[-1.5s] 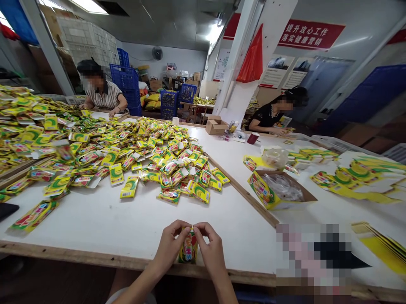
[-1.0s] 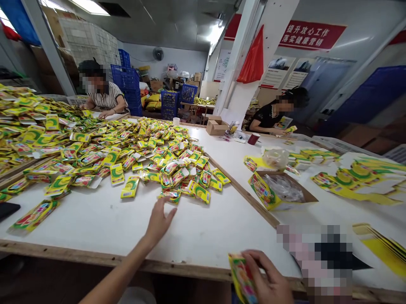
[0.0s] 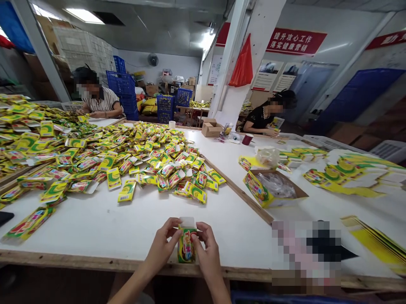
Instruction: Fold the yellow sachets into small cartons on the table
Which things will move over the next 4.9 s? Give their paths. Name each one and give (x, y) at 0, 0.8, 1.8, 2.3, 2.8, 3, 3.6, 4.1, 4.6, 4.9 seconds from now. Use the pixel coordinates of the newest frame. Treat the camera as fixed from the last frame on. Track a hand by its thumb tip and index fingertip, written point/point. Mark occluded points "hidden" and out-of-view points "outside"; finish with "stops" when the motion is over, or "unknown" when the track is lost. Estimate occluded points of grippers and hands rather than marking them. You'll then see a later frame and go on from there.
bunch of yellow-green cartons: (184, 179) (184, 179) (184, 179) (184, 179) (184, 179) (184, 179) (184, 179) (183, 182) (180, 206) (178, 215)
small yellow-green carton: (162, 182) (162, 182) (162, 182) (162, 182) (162, 182) (162, 182) (162, 182) (162, 182) (156, 200) (148, 222)
small yellow-green carton: hidden hidden hidden hidden hidden hidden (163, 179) (163, 179) (144, 227) (134, 246)
small yellow-green carton: hidden hidden hidden hidden hidden hidden (174, 171) (174, 171) (169, 215) (169, 234)
left hand: (183, 229)/(183, 223) (190, 232)/(193, 232) (189, 231)/(191, 232) (189, 237)/(193, 228) (173, 179)/(172, 172) (168, 173)/(166, 166) (171, 152)/(168, 146) (172, 157)/(171, 149) (167, 176)/(168, 164) (165, 186)/(166, 172)
right hand: (194, 233)/(194, 225) (194, 233)/(190, 231) (193, 228)/(192, 231) (202, 237)/(199, 237) (255, 250)/(252, 238) (225, 200)/(225, 194) (197, 151)/(203, 147) (188, 157)/(191, 154) (187, 175)/(190, 168) (187, 183)/(191, 176)

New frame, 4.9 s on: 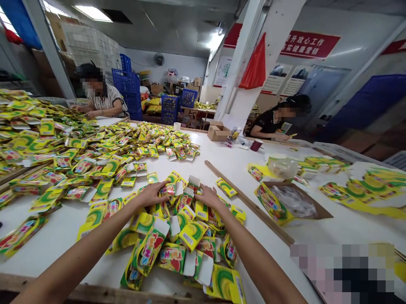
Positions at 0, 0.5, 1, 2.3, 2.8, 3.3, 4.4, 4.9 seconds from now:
small yellow-green carton: (150, 249) (149, 259) (169, 285) (169, 281) (170, 278) (170, 277) (171, 274) (171, 279)
small yellow-green carton: (133, 270) (135, 265) (137, 260) stops
left hand: (169, 197)/(171, 181) (158, 240)/(156, 218) (163, 280)/(162, 254) (168, 267)/(171, 264) (166, 268)/(171, 266) (167, 264)/(171, 262) (165, 266)/(169, 253) (166, 277)/(169, 261)
right hand: (194, 193)/(197, 185) (199, 262)/(201, 268) (179, 278)/(181, 260) (177, 267)/(174, 265) (180, 272)/(176, 269) (180, 270)/(177, 265) (182, 266)/(178, 264) (179, 275)/(174, 274)

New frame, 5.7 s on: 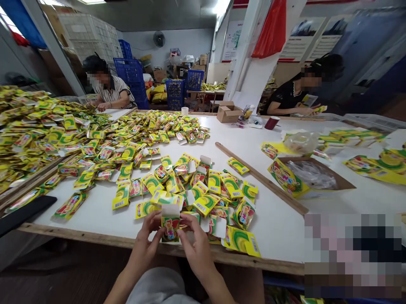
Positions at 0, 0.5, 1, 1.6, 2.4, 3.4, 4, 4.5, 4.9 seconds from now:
small yellow-green carton: (167, 199) (167, 199) (167, 199) (167, 199) (157, 209) (167, 227) (167, 228) (168, 229) (212, 252)
left hand: (163, 227)/(160, 212) (164, 228)/(167, 219) (167, 229)/(170, 224) (165, 230)/(170, 226) (162, 216)/(169, 207) (163, 219)/(167, 215) (165, 220)/(167, 216) (165, 218)/(167, 216) (171, 215)/(174, 206)
right hand: (181, 229)/(179, 217) (179, 226)/(174, 218) (177, 226)/(172, 226) (177, 230)/(171, 228) unknown

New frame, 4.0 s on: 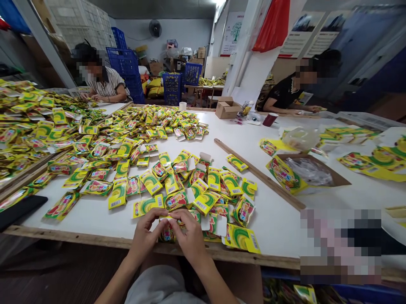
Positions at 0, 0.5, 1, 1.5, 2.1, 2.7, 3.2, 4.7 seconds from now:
small yellow-green carton: (167, 228) (170, 230) (224, 251) hidden hidden hidden hidden hidden
small yellow-green carton: (190, 218) (190, 218) (190, 218) (200, 219) (169, 220) (164, 228) (165, 229) hidden
left hand: (165, 219)/(167, 215) (165, 217)/(167, 215) (172, 214)/(175, 205) (209, 205)/(209, 198) (163, 222)/(161, 205) (161, 219)/(163, 210) (163, 220)/(166, 216) (193, 229)/(193, 206)
right hand: (173, 219)/(169, 218) (174, 216)/(171, 218) (223, 242)/(215, 242) unknown

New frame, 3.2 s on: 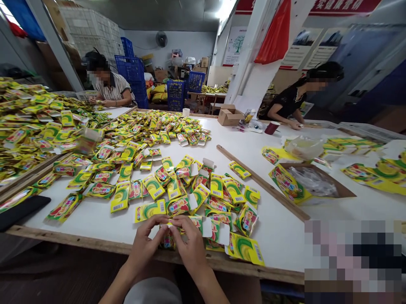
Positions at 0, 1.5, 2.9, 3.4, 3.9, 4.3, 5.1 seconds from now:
small yellow-green carton: (199, 225) (195, 226) (178, 237) (179, 239) hidden hidden hidden
small yellow-green carton: (217, 232) (217, 232) (217, 232) (217, 232) (218, 233) (198, 238) (190, 238)
left hand: (166, 226)/(168, 223) (195, 237)/(195, 213) (176, 227)/(176, 222) (174, 232)/(177, 228) (211, 244)/(220, 220) (189, 234)/(187, 221) (184, 229)/(188, 225)

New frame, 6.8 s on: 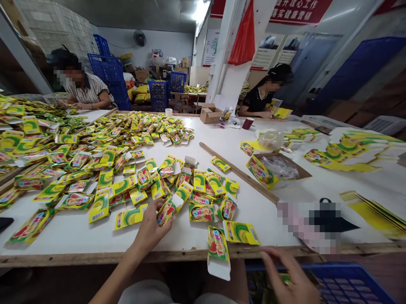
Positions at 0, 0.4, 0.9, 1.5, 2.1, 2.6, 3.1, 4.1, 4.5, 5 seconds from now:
small yellow-green carton: (166, 213) (167, 235) (167, 234) (168, 234) (179, 245) hidden hidden hidden hidden hidden
small yellow-green carton: (218, 247) (218, 247) (218, 247) (218, 247) (218, 247) (222, 243) (198, 240) (184, 236) stops
left hand: (170, 218)/(165, 201) (167, 232)/(161, 215) (163, 224)/(165, 215) (165, 224)/(168, 221) (160, 226)/(165, 220) (211, 258)/(226, 250) (192, 243)/(197, 244) (183, 228)/(186, 226) (183, 223)/(184, 220) (181, 232)/(186, 228)

